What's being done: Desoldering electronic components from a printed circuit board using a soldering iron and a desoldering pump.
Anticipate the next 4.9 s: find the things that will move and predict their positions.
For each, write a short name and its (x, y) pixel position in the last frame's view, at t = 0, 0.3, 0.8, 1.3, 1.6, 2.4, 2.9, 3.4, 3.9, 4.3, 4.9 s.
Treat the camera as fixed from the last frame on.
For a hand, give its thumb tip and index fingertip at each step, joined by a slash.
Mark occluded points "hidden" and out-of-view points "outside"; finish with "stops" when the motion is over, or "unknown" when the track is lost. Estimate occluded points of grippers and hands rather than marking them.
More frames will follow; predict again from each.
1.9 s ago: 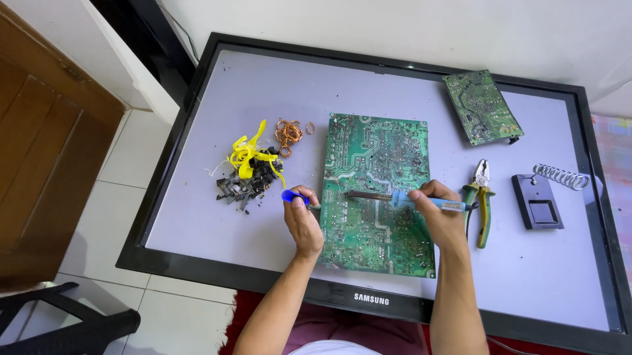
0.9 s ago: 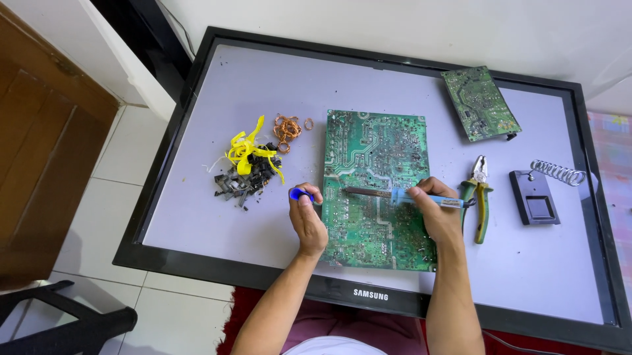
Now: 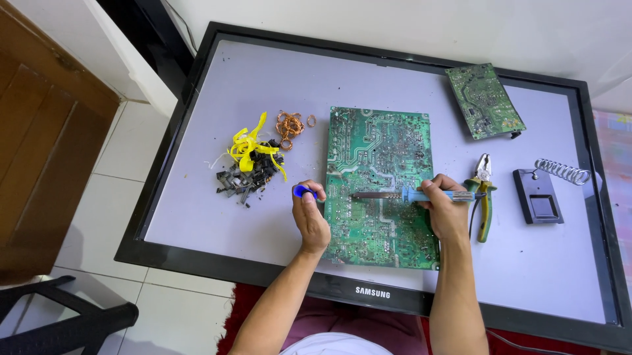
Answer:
blue desoldering pump: (306, 192) (306, 191) (306, 191) (306, 189) (299, 185) (328, 163) (335, 165) (307, 172) (306, 183) (313, 171) (313, 174)
left hand: (304, 194)/(318, 193) (305, 193)/(319, 192) (303, 193)/(319, 192) (304, 191)/(318, 190) (303, 183)/(310, 181) (346, 165)/(342, 160) (351, 166)/(348, 163) (324, 168)/(321, 165) (286, 178)/(316, 190) (314, 169)/(328, 177) (314, 176)/(328, 178)
right hand: (423, 180)/(430, 196) (422, 180)/(426, 195) (422, 184)/(426, 197) (421, 183)/(425, 197) (415, 192)/(422, 201) (412, 211)/(414, 208) (428, 194)/(430, 197) (424, 184)/(421, 186) (429, 178)/(422, 176) (420, 179)/(415, 177) (417, 185)/(413, 181)

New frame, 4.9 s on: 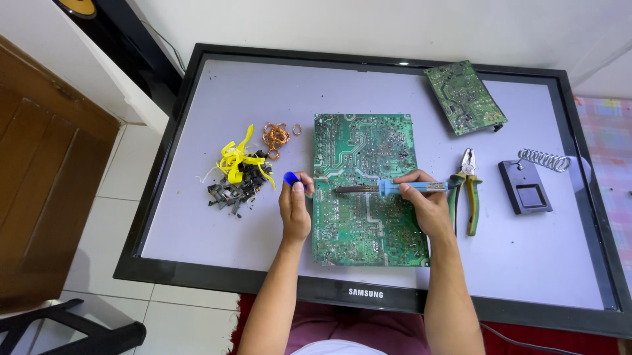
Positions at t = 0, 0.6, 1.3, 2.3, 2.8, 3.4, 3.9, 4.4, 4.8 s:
left hand: (296, 182)/(310, 184) (296, 185)/(304, 183) (303, 180)/(300, 176) (301, 182)/(299, 178) stops

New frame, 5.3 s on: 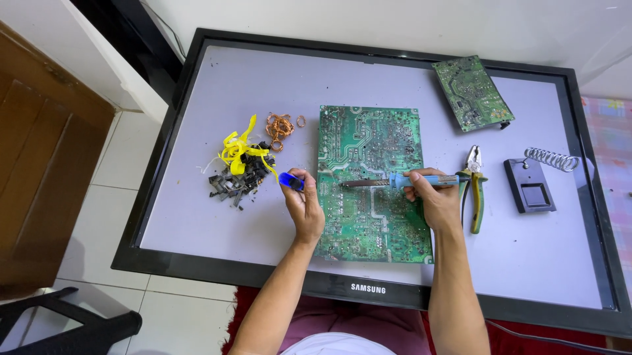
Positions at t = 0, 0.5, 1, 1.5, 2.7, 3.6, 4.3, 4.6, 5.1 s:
left hand: (308, 178)/(306, 175) (308, 179)/(305, 176) (307, 177)/(305, 175) (309, 179)/(306, 175) (309, 179)/(306, 175) (277, 198)/(308, 202) (297, 176)/(296, 172) (298, 175)/(297, 171) (302, 179)/(302, 175)
right hand: (411, 172)/(407, 172) (410, 176)/(408, 175) (402, 185)/(402, 177) (409, 173)/(403, 171) (410, 175)/(404, 174) (413, 184)/(405, 184) (416, 172)/(405, 175) stops

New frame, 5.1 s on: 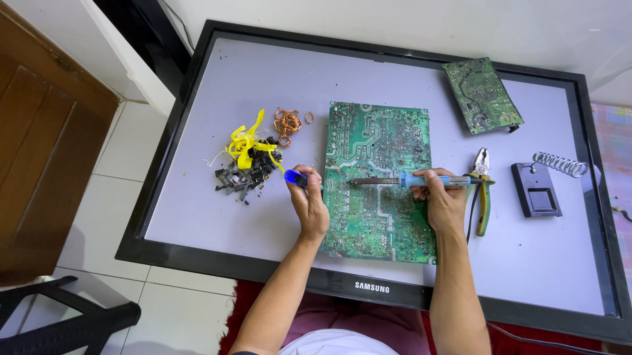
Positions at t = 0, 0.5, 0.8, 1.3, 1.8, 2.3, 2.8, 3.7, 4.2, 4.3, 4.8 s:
light blue soldering iron: (408, 180) (406, 182) (405, 179) (408, 166) (409, 177) (426, 186) (411, 185) (405, 187) (409, 178) (409, 176) (416, 182)
blue desoldering pump: (300, 179) (300, 180) (299, 179) (299, 176) (307, 165) (328, 160) (308, 153) (315, 162) (318, 170) (305, 169) (314, 165)
left hand: (311, 176)/(312, 171) (310, 176)/(312, 172) (311, 176)/(312, 172) (315, 173)/(308, 165) (327, 166)/(319, 158) (344, 162)/(338, 158) (328, 155)/(326, 151) (316, 165)/(329, 173) (322, 175)/(331, 175) (315, 174)/(321, 171) (334, 169)/(329, 160)
right hand: (427, 170)/(416, 172) (423, 172)/(414, 175) (422, 164)/(412, 171) (426, 148)/(415, 166) (431, 162)/(419, 172) (451, 174)/(437, 182) (430, 174)/(419, 179) (424, 178)/(415, 181) (431, 163)/(422, 180) (431, 160)/(422, 177) (441, 170)/(426, 180)

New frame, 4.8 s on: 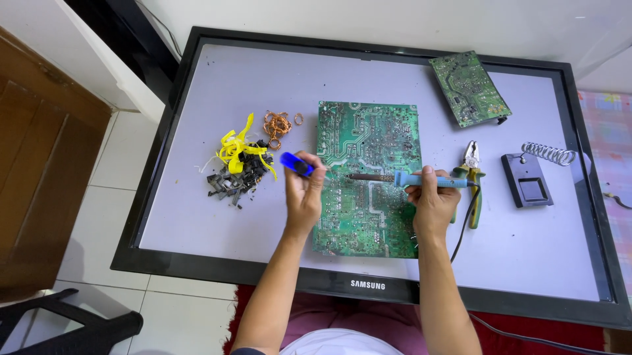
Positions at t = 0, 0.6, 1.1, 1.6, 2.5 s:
light blue soldering iron: (405, 178) (406, 181) (412, 182) (407, 183) (392, 181)
blue desoldering pump: (301, 167) (328, 161) (285, 166) (297, 173) (286, 169)
left hand: (322, 170)/(316, 161) (344, 163)/(344, 163) (287, 159)/(296, 163) (298, 167)/(312, 186) (287, 166)/(300, 171)
right hand: (428, 166)/(415, 175) (429, 168)/(417, 176) (436, 169)/(422, 177) (431, 171)/(417, 178) (402, 173)/(402, 176)

